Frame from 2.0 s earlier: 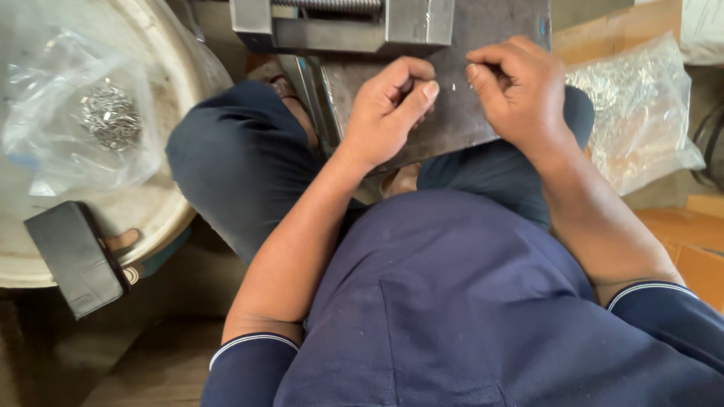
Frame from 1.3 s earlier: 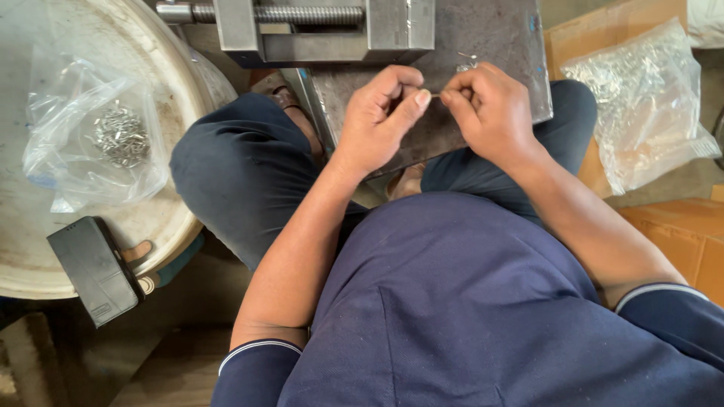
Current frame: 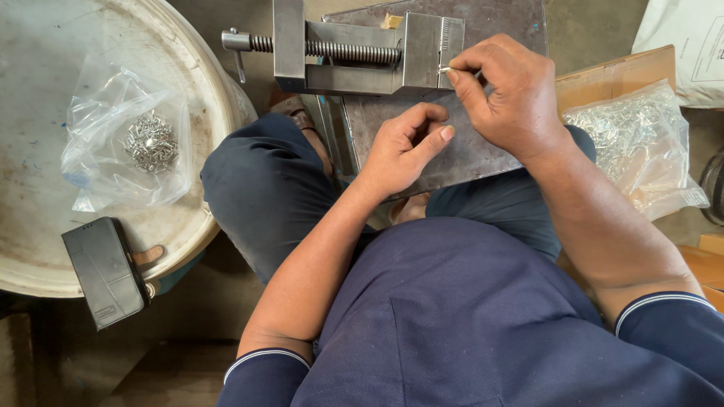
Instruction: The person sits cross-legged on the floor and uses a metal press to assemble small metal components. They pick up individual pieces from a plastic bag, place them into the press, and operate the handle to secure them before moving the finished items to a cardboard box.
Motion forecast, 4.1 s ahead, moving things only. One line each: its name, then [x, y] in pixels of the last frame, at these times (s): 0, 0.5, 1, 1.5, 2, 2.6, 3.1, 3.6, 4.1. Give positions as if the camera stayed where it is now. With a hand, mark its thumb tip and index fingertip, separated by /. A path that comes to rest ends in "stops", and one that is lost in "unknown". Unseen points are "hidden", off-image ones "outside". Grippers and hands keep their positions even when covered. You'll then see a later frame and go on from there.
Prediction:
small metal pin: hidden hidden [453, 121] hidden hidden [414, 66] [427, 57] hidden hidden
left hand: [449, 132]/[449, 123] [438, 130]/[438, 120] [437, 127]/[435, 115] [396, 146]/[397, 129] [349, 158]/[351, 156] [402, 151]/[399, 148] [408, 143]/[408, 142] [402, 144]/[402, 138] [420, 139]/[416, 133]
right hand: [456, 73]/[460, 72] [502, 79]/[502, 71] [463, 119]/[467, 116] [417, 145]/[405, 145] [390, 174]/[384, 165] [427, 64]/[433, 62] [439, 55]/[442, 55] [476, 91]/[475, 84] [460, 121]/[464, 119]

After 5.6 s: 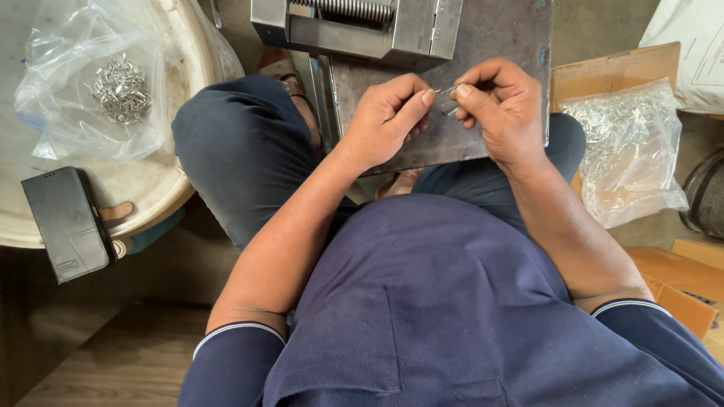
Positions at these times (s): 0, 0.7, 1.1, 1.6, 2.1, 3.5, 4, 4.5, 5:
small metal pin: [449, 89] [444, 30] hidden hidden hidden hidden hidden hidden hidden
small metal pin: [437, 92] [433, 89] [433, 90] [446, 71] [448, 39] [450, 40] [445, 45] [447, 39] [447, 37]
left hand: [430, 95]/[428, 111] [424, 91]/[423, 111] [422, 92]/[422, 112] [425, 98]/[433, 103] [437, 106]/[436, 104] [440, 112]/[438, 107] stops
right hand: [465, 88]/[466, 85] [464, 31]/[465, 32] [464, 44]/[464, 40] [461, 69]/[466, 70] [463, 35]/[470, 38] [464, 41]/[469, 44] [460, 44]/[464, 46] [455, 37]/[466, 41] [457, 36]/[465, 40]

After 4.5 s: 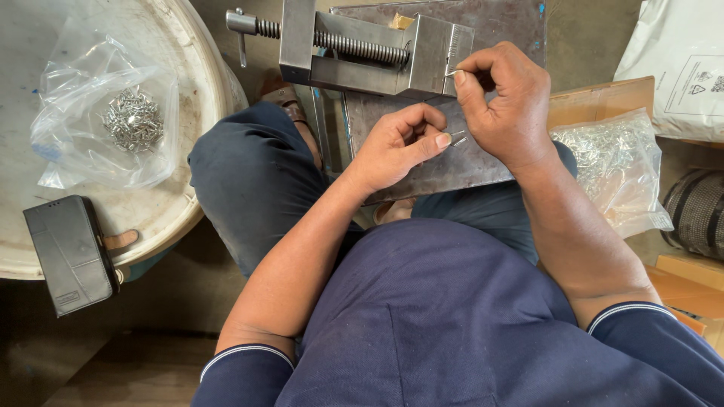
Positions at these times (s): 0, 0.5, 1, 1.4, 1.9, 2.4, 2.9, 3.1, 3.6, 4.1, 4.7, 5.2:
small metal pin: hidden hidden hidden [452, 139] [456, 136] [448, 130] [456, 74] [452, 75] hidden hidden hidden hidden
left hand: [446, 141]/[443, 136] [447, 142]/[443, 137] [440, 132]/[438, 127] [434, 123]/[432, 122] [441, 131]/[442, 120] [442, 128]/[436, 146] [447, 134]/[443, 137] [449, 133]/[444, 136] [429, 120]/[427, 126] [422, 114]/[419, 124] [452, 138]/[448, 115] [451, 143]/[440, 151]
right hand: [459, 71]/[469, 75] [460, 70]/[468, 74] [473, 91]/[473, 87] [458, 143]/[460, 137] [463, 136]/[463, 134] [455, 131]/[457, 129] [471, 78]/[475, 77] [471, 75]/[472, 74] [459, 127]/[462, 125] [454, 135]/[458, 129] [471, 121]/[470, 122] [463, 136]/[465, 133]

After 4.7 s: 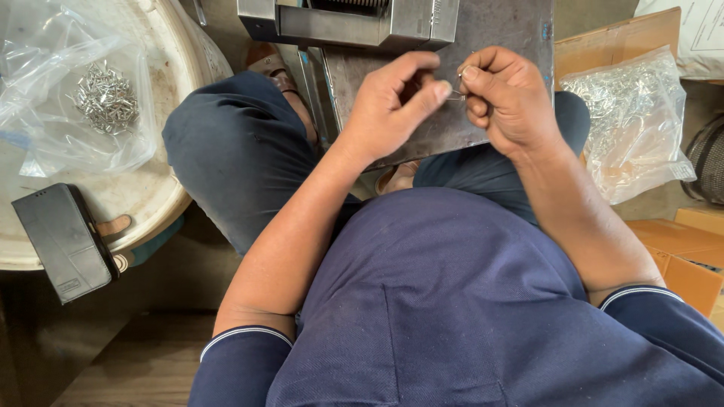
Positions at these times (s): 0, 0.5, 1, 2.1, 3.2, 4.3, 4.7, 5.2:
small metal pin: [460, 78] [449, 90] [451, 16] hidden hidden hidden hidden hidden
small metal pin: hidden hidden hidden [451, 97] [441, 78] hidden hidden hidden
left hand: [446, 93]/[441, 66] [445, 99]/[434, 110] [445, 95]/[438, 95] [435, 86]/[434, 89] [432, 83]/[432, 103] [444, 97]/[437, 95] [437, 93]/[432, 90] [444, 98]/[443, 78]
right hand: [469, 71]/[469, 73] [459, 90]/[462, 86] [470, 14]/[476, 16] [464, 96]/[466, 89] [450, 78]/[459, 72] [490, 41]/[488, 32] [471, 104]/[475, 100] [464, 103]/[465, 101]

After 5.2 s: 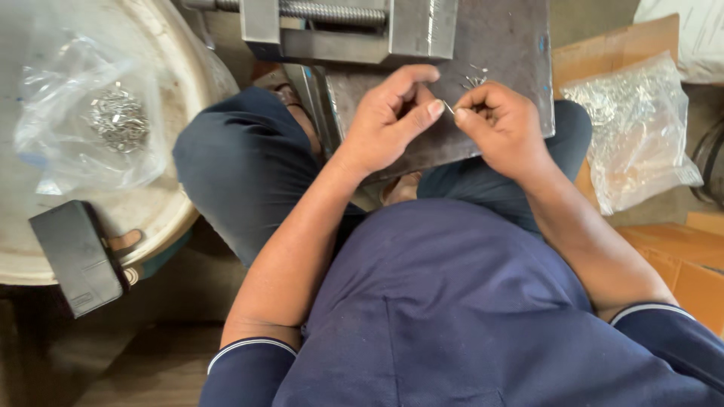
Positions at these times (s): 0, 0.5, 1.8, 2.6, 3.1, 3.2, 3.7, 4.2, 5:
small metal pin: [449, 109] [441, 78] hidden hidden hidden hidden hidden hidden hidden
small metal pin: hidden hidden hidden [468, 82] [448, 100] [445, 101] [449, 53] [434, 51] hidden
left hand: [438, 105]/[437, 87] [426, 92]/[430, 110] [427, 97]/[422, 100] [432, 102]/[426, 105] [447, 113]/[443, 114] [445, 110]/[440, 117] [435, 98]/[440, 93] [440, 103]/[441, 101] [437, 107]/[437, 103]
right hand: [459, 109]/[460, 108] [449, 79]/[454, 74] [483, 95]/[487, 85] [479, 85]/[484, 81] [453, 96]/[458, 89] [455, 98]/[457, 90] [463, 53]/[471, 50] [450, 46]/[453, 44] [472, 82]/[477, 80]

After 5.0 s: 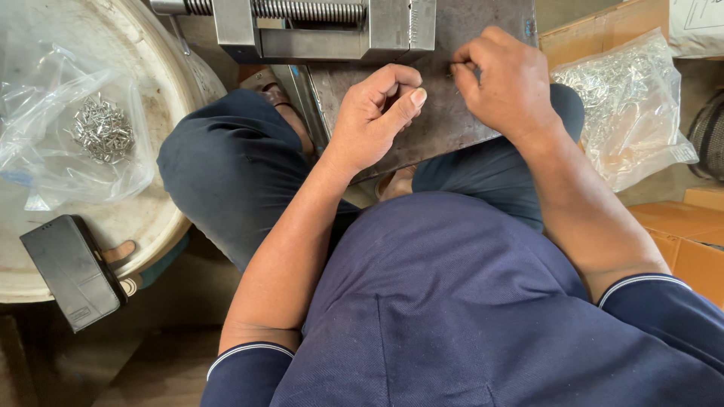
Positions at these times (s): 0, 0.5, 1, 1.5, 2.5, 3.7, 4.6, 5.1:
small metal pin: hidden [428, 85] [430, 55] [423, 39] hidden hidden hidden hidden
small metal pin: hidden hidden hidden hidden [462, 73] [466, 79] [433, 96] [432, 73]
left hand: [421, 96]/[421, 92] [433, 101]/[433, 100] [426, 94]/[431, 87] [427, 99]/[426, 76] [418, 95]/[418, 81] [423, 99]/[420, 85] [426, 104]/[432, 109] [424, 93]/[431, 90]
right hand: [458, 69]/[462, 66] [437, 75]/[441, 70] [442, 55]/[450, 53] [434, 33]/[445, 34] [474, 76]/[478, 72] [475, 82]/[480, 78] [441, 102]/[441, 87] [443, 67]/[450, 65]

